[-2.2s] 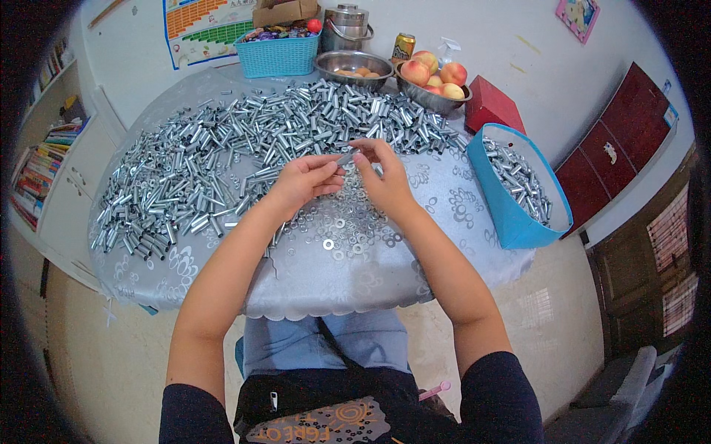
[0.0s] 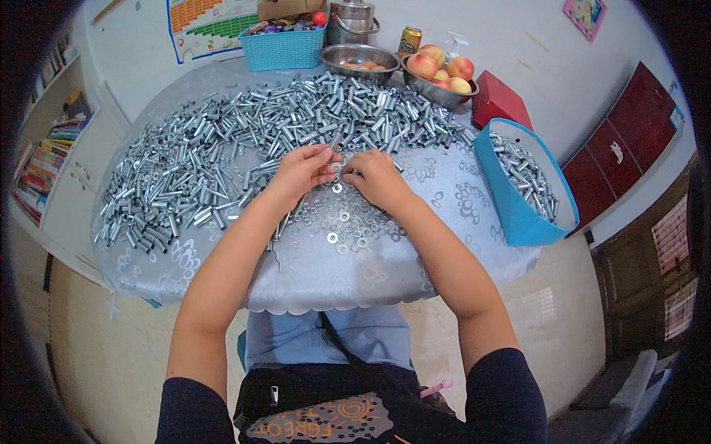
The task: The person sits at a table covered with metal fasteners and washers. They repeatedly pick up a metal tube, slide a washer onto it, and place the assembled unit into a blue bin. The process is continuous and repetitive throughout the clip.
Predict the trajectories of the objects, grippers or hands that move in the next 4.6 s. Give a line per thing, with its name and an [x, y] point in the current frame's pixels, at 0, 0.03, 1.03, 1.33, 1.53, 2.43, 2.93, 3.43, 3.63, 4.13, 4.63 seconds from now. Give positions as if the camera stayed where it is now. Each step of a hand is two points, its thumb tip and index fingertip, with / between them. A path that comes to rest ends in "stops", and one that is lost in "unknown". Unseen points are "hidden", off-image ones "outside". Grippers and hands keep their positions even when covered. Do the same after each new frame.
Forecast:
silver sleeve anchor bolt: [334, 148] [335, 147] [350, 156] [349, 157] [348, 158] [350, 158] [352, 154] [336, 183] [336, 192] [342, 213] [342, 209]
flat metal washer: hidden hidden [362, 143] [362, 146] [358, 150] [359, 152] [351, 166] [343, 180] [345, 192] [353, 217] [354, 210]
left hand: [328, 150]/[334, 151] [328, 150]/[334, 151] [339, 164]/[343, 162] [339, 165]/[342, 162] [339, 163]/[342, 161] [342, 164]/[346, 159] [342, 162]/[347, 156] [326, 191]/[335, 185] [323, 201]/[334, 195] [322, 216]/[338, 206] [323, 209]/[335, 205]
right hand: [347, 181]/[346, 174] [347, 181]/[346, 174] [365, 147]/[361, 141] [364, 147]/[360, 143] [361, 148]/[357, 146] [370, 143]/[358, 144] [369, 145]/[359, 149] [348, 172]/[341, 171] [349, 181]/[345, 174] [362, 193]/[359, 177] [367, 214]/[358, 184]

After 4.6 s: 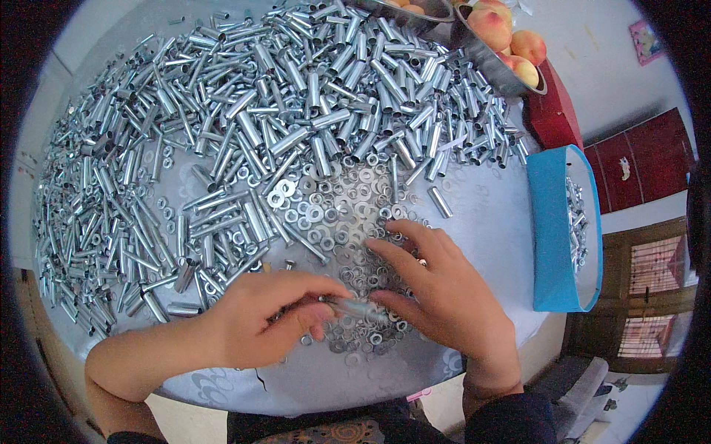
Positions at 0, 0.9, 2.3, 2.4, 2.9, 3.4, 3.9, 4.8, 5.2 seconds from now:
silver sleeve anchor bolt: [353, 307] [336, 268] [343, 276] [342, 275] [339, 266] [339, 246] [331, 249] stops
flat metal washer: [374, 314] [353, 264] [359, 275] [360, 275] [360, 260] [355, 235] [348, 236] [352, 247] [352, 244]
left hand: [321, 309]/[341, 294] [309, 285]/[329, 260] [315, 294]/[334, 269] [315, 294]/[334, 268] [313, 287]/[330, 263] [310, 274]/[326, 252] stops
right hand: [387, 295]/[379, 246] [386, 284]/[381, 273] [375, 281]/[365, 249] [370, 281]/[363, 240] [349, 303]/[365, 213] [323, 278]/[347, 165] [333, 277]/[336, 247] [358, 334]/[356, 216] [342, 277]/[356, 246]

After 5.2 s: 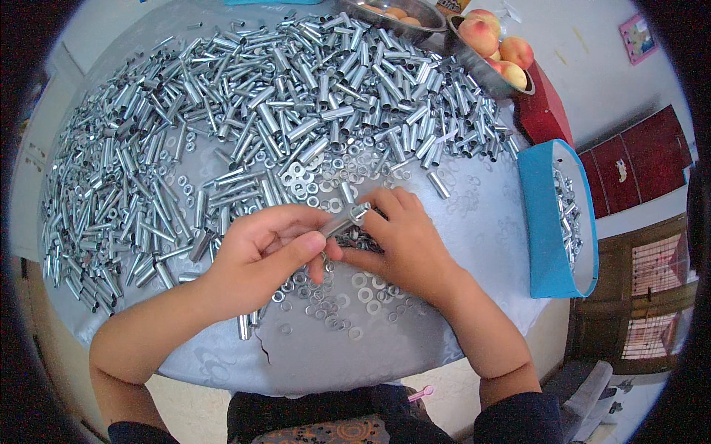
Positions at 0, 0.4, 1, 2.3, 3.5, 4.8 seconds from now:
handful of metal washers: [355, 235] [392, 224] [412, 203] [407, 237] hidden hidden
flat metal washer: [357, 214] [355, 215] [352, 212] [367, 217] [365, 216] [367, 234]
left hand: [316, 239]/[332, 221] [316, 237]/[334, 223] [316, 238]/[333, 223] [321, 241]/[331, 239] [321, 238]/[327, 236] [319, 243]/[333, 233]
right hand: [347, 255]/[360, 226] [371, 214]/[374, 201] [428, 166]/[386, 157] [443, 175]/[355, 179] [381, 224]/[365, 166] [368, 251]/[369, 225]

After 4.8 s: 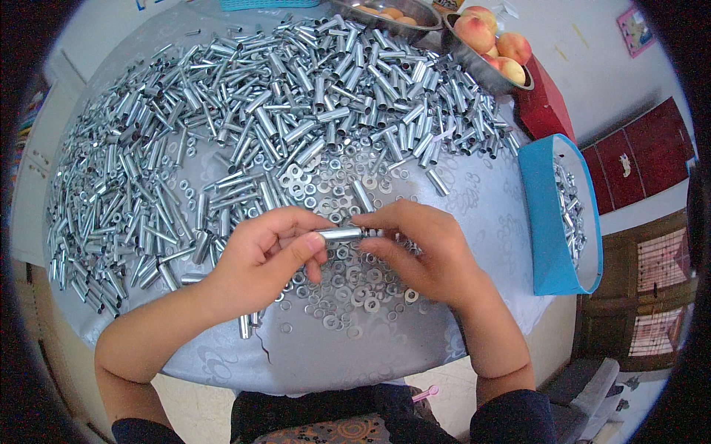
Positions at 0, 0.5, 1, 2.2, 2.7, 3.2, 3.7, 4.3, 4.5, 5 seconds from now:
silver sleeve anchor bolt: [342, 234] [345, 239] [338, 240] [339, 239] [336, 240] [359, 225] hidden hidden hidden hidden
flat metal washer: [364, 233] [368, 239] [360, 244] [361, 242] [358, 244] [388, 225] hidden hidden hidden hidden
small metal nut: [373, 233] [374, 237] [368, 245] [367, 244] [364, 245] [393, 224] hidden hidden hidden hidden
left hand: [317, 243]/[331, 233] [319, 242]/[333, 237] [315, 236]/[327, 244] [313, 230]/[321, 251] [312, 229]/[320, 250] [308, 227]/[326, 245] [306, 224]/[326, 244] [313, 243]/[321, 241] [312, 247]/[311, 225] [299, 258]/[303, 180]
right hand: [365, 250]/[366, 224] [362, 254]/[366, 228] [357, 267]/[371, 242] [375, 259]/[373, 236] [368, 257]/[367, 225] [375, 235]/[368, 213] [572, 169]/[540, 144] [368, 228]/[373, 194] [365, 242]/[360, 202] [349, 281]/[353, 206]

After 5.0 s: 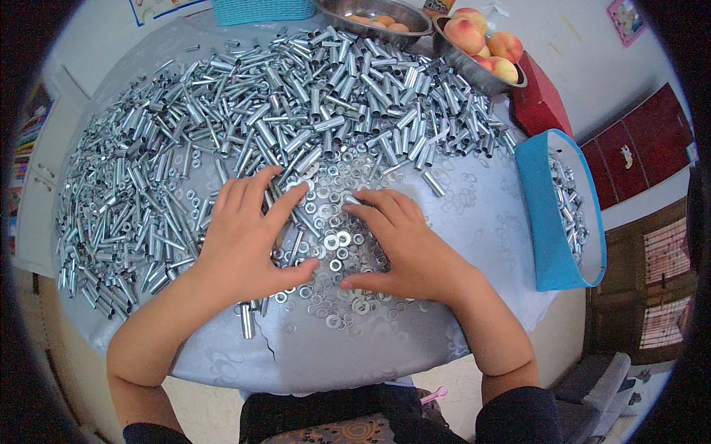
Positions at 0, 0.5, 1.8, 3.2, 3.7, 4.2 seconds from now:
silver metal sleeve tube: [352, 201] [356, 239] [357, 230] [356, 219] [375, 215] [360, 217]
silver threaded bolt: hidden [296, 220] hidden [317, 222] [329, 233] [332, 228]
left hand: [301, 261]/[302, 187] [300, 248]/[310, 233] [308, 267]/[327, 253] [292, 231]/[299, 211] [313, 251]/[314, 228] [314, 251]/[316, 226]
right hand: [350, 282]/[351, 210] [360, 256]/[353, 233] [367, 246]/[365, 219] [372, 235]/[373, 229] [381, 220]/[379, 198] [377, 228]/[377, 203]

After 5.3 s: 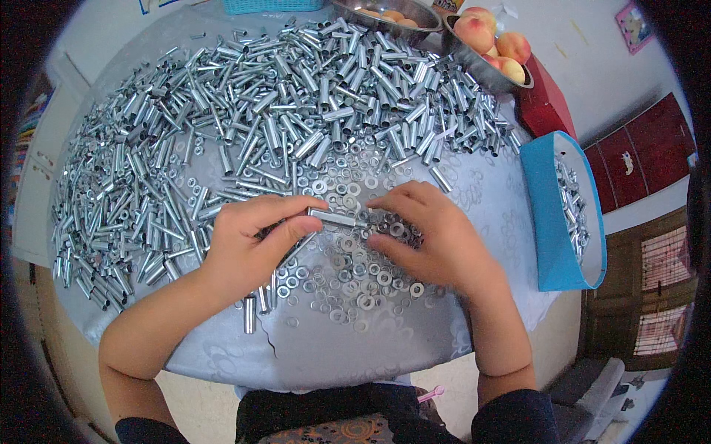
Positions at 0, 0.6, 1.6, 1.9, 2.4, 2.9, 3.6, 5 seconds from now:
silver metal sleeve tube: [336, 219] [336, 217] [322, 200] [320, 198] [322, 205] [331, 215] [333, 216] [340, 218]
silver threaded bolt: [338, 219] [337, 217] [324, 200] [322, 199] [322, 205] [331, 215] [336, 215] [344, 216]
left hand: [312, 227]/[316, 208] [311, 227]/[316, 208] [299, 205]/[306, 189] [297, 205]/[304, 188] [298, 208]/[306, 191] [306, 222]/[315, 205] [317, 230]/[321, 211] [321, 239]/[318, 222]
right hand: [381, 239]/[380, 205] [376, 241]/[370, 222] [347, 238]/[346, 215] [345, 232]/[346, 212] [366, 228]/[367, 203] [360, 229]/[361, 206] [358, 245]/[360, 206] [383, 210]/[386, 197]

